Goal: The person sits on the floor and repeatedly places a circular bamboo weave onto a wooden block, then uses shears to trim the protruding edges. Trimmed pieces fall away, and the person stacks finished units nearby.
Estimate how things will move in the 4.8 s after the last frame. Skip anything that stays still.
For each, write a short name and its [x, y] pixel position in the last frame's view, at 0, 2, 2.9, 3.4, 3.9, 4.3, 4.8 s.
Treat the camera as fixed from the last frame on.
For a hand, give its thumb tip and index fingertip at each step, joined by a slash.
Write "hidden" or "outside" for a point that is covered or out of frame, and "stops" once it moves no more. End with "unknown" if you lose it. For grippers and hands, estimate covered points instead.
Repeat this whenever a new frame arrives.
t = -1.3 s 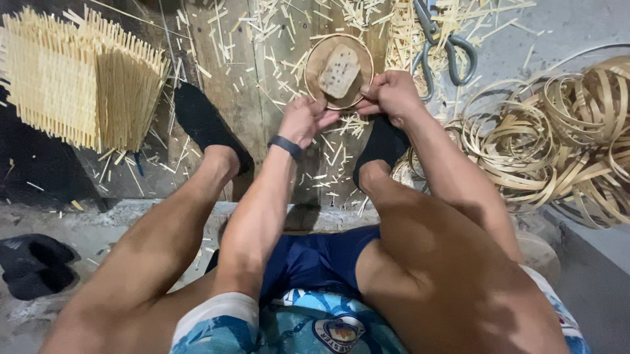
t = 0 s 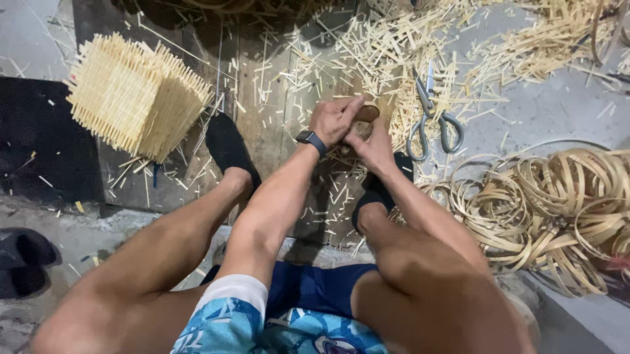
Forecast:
round wooden block with handle: [362, 122] [344, 110] hidden hidden hidden hidden hidden
woven bamboo mat: [116, 90] [63, 112] [349, 115] [357, 121] stops
thin bamboo ring: hidden hidden hidden hidden hidden [414, 136] [383, 154]
left hand: [362, 102]/[362, 101] [172, 66]/[172, 78] [315, 121]/[308, 110] [285, 107]/[271, 95] [330, 104]/[323, 92] [388, 99]/[394, 115] [367, 112]/[359, 127]
right hand: [345, 135]/[367, 120] [386, 118]/[377, 124] [376, 124]/[383, 116] [497, 145]/[504, 138] [543, 115]/[536, 122] [462, 121]/[454, 129] [416, 119]/[425, 141]

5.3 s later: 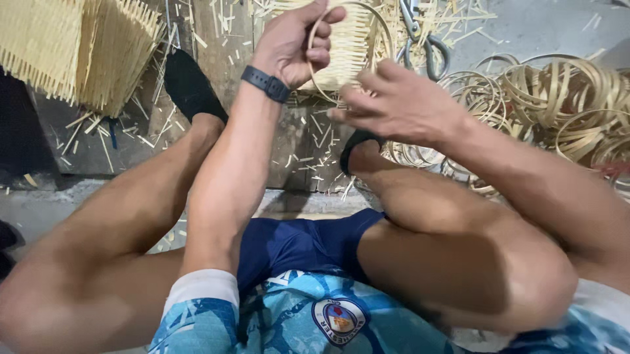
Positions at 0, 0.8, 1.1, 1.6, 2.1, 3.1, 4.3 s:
thin bamboo ring: [350, 51] [372, 76] [367, 87] [364, 95] [331, 8] [327, 16] [330, 43]
left hand: outside/[339, 16] outside/[359, 43] outside/[340, 53] outside/[322, 57] outside outside/[285, 0] [297, 38]/[289, 34]
right hand: [375, 108]/[353, 104] [363, 37]/[370, 30] [351, 49]/[360, 39] [343, 57]/[350, 49] outside [369, 12]/[370, 11] [362, 39]/[368, 33]

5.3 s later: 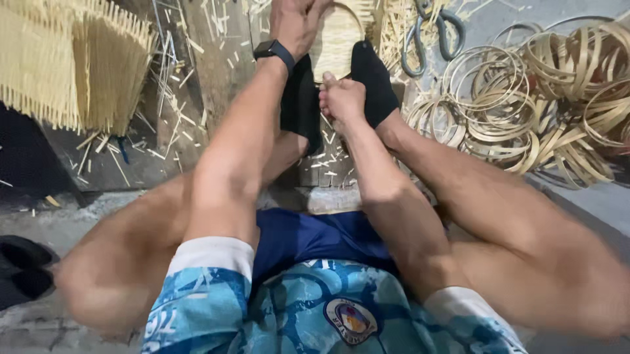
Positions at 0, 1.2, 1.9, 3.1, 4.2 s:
round wooden block with handle: hidden hidden [341, 3] [320, 37] [332, 37]
metal shears: [428, 22] [428, 22] [428, 22] outside [404, 34]
woven bamboo mat: hidden [342, 43] [368, 30] [344, 12] [338, 11]
thin bamboo ring: hidden [339, 45] hidden [324, 36] [328, 37]
right hand: [325, 74]/[323, 91] [364, 17]/[367, 32] outside [484, 16]/[489, 26] [415, 48]/[427, 39]

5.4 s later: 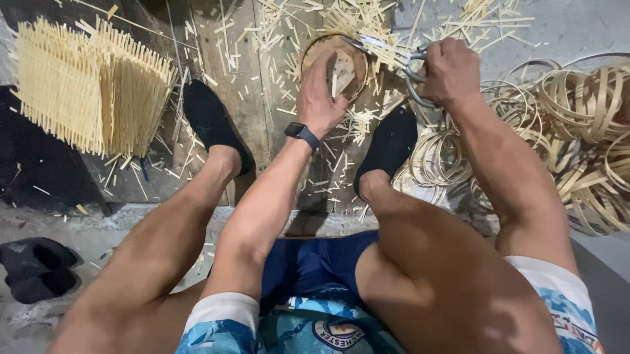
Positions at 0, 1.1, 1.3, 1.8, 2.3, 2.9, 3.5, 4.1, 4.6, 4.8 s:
round wooden block with handle: [338, 69] [336, 70] [337, 70] [337, 70] [339, 75] [342, 99] [335, 108] [343, 90] [359, 79] [371, 69]
metal shears: [404, 59] [397, 59] [400, 55] [404, 59] [434, 44] [494, 51] [495, 18] stops
woven bamboo mat: [336, 65] [337, 67] [338, 67] [336, 70] [338, 74] [344, 91] [339, 97] [344, 86] [351, 72] [360, 61]
thin bamboo ring: [334, 68] [334, 70] [336, 69] [336, 71] [338, 74] [344, 91] [339, 97] [344, 86] [351, 72] [360, 61]
left hand: [336, 94]/[330, 51] [347, 94]/[345, 62] [347, 97]/[337, 58] [339, 99]/[347, 64] [341, 89]/[332, 44] [340, 72]/[340, 57] [344, 67]/[341, 60] [323, 118]/[314, 118] [340, 66]/[337, 57] [348, 51]/[349, 40]
right hand: [418, 68]/[431, 56] [418, 72]/[432, 62] [416, 71]/[437, 54] [429, 72]/[437, 66] [440, 63]/[453, 54] [428, 49]/[441, 40] [362, 88]/[366, 86] [371, 101]/[371, 106] [359, 90]/[365, 84] [364, 66]/[369, 66]

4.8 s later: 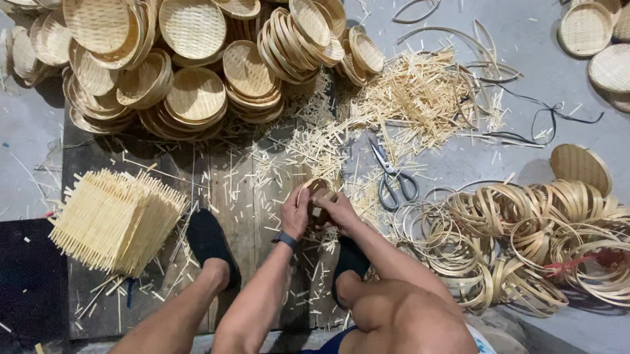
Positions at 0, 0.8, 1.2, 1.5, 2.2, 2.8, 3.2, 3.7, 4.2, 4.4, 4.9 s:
round wooden block with handle: [321, 202] [342, 193] [342, 206] [326, 202] [311, 197] [303, 197] hidden hidden hidden hidden hidden
woven bamboo mat: [312, 197] [289, 218] hidden hidden hidden hidden hidden hidden hidden hidden hidden
thin bamboo ring: [312, 197] [289, 218] hidden hidden hidden hidden hidden hidden hidden hidden hidden
woven bamboo mat: [96, 218] [96, 218] [96, 218] [96, 218] [104, 211] [63, 203] [277, 196] [294, 206] [296, 202] stops
woven bamboo mat: hidden hidden hidden hidden hidden hidden hidden hidden hidden [295, 201] [133, 194]
left hand: [303, 191]/[304, 185] [280, 198]/[275, 200] [265, 111]/[271, 108] [311, 200]/[313, 209] [163, 207]/[108, 187] [67, 193]/[75, 197] [293, 228]/[302, 211] [270, 217]/[262, 211] [269, 209]/[256, 200] [268, 206]/[263, 206] [116, 223]/[93, 233]
right hand: [315, 199]/[319, 200] [353, 187]/[347, 189] [351, 194]/[347, 196] [340, 192]/[327, 188] [326, 199]/[326, 189] [341, 197]/[336, 200] [345, 194]/[336, 198] [332, 208]/[332, 213] [335, 209]/[335, 212] [335, 209]/[337, 211] [327, 203]/[330, 203]

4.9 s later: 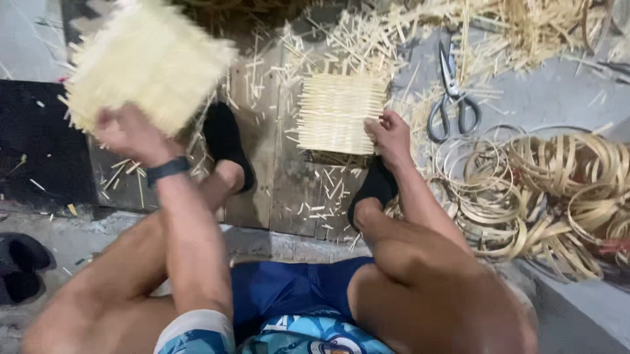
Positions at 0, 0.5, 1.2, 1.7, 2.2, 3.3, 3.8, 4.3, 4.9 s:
woven bamboo mat: [341, 113] [337, 121] [336, 119] [349, 120] [357, 123] stops
woven bamboo mat: [148, 69] [152, 102] stops
thin bamboo ring: hidden hidden [466, 171] [466, 171] [467, 171] [394, 197] [361, 125] [368, 144] [351, 115]
left hand: [132, 101]/[107, 107] [311, 127]/[301, 117] [328, 157]/[326, 154] [323, 158]/[321, 155] [355, 178]/[353, 172] [370, 111]/[391, 154] [331, 92]/[351, 118] [349, 97]/[337, 112] [319, 107]/[317, 101]
right hand: [371, 125]/[373, 125] [362, 130]/[367, 126] [361, 130]/[367, 125] [371, 131]/[383, 123] [451, 191]/[455, 185] [357, 174]/[378, 141] [395, 114]/[401, 93] [415, 114]/[410, 139] [385, 118]/[389, 117]

